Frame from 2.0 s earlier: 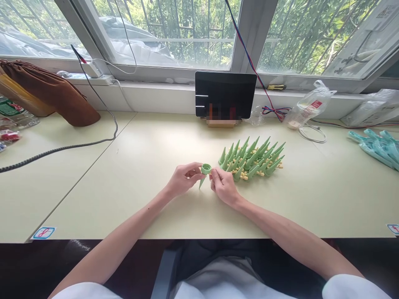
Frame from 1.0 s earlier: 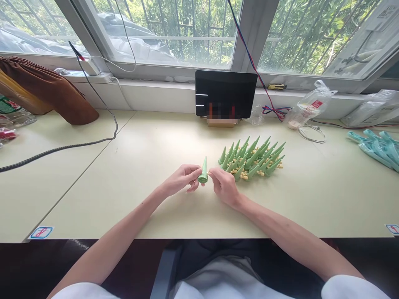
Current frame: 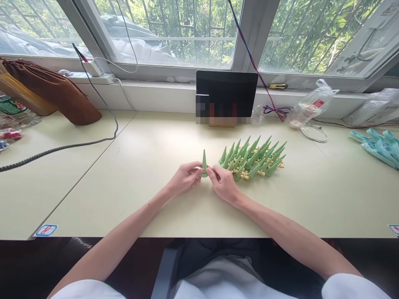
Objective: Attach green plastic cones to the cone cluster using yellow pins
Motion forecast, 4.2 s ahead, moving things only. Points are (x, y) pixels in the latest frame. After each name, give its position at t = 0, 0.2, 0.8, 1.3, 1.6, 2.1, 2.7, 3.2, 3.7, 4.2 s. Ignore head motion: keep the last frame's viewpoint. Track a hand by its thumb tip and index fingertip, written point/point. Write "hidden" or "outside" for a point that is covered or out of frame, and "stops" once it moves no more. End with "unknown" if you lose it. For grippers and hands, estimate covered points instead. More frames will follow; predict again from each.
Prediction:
green plastic cone: (204, 165) (205, 165) (206, 166) (205, 166) (205, 167) (205, 167) (199, 164) (191, 168) (190, 172) (192, 175)
left hand: (206, 170)/(205, 174) (206, 170)/(207, 174) (207, 173)/(207, 181) (207, 174)/(210, 175) (208, 175)/(209, 172) (208, 175)/(208, 173) (203, 167)/(202, 168) (195, 165)/(191, 155) (194, 166)/(194, 158) (193, 162)/(194, 161)
right hand: (209, 171)/(212, 179) (207, 173)/(210, 178) (207, 178)/(210, 185) (208, 176)/(210, 183) (208, 178)/(210, 185) (209, 178)/(210, 186) (205, 175)/(205, 173) (207, 175)/(202, 167) (208, 175)/(202, 171) (211, 175)/(206, 176)

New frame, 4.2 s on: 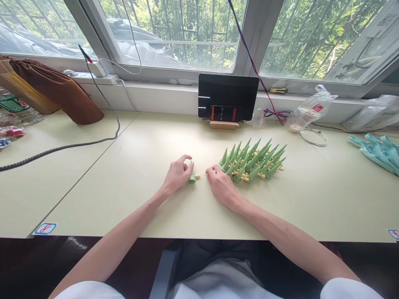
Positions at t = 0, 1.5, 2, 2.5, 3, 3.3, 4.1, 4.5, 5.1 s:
green plastic cone: (191, 175) (191, 175) (191, 175) (191, 175) (195, 174) (197, 169) (198, 168) stops
left hand: (194, 163)/(195, 162) (203, 169)/(201, 177) (195, 160)/(193, 171) (200, 165)/(196, 173) (201, 170)/(197, 175) (200, 167)/(199, 170) (199, 165)/(203, 167) (200, 167)/(203, 161) (201, 168)/(201, 156)

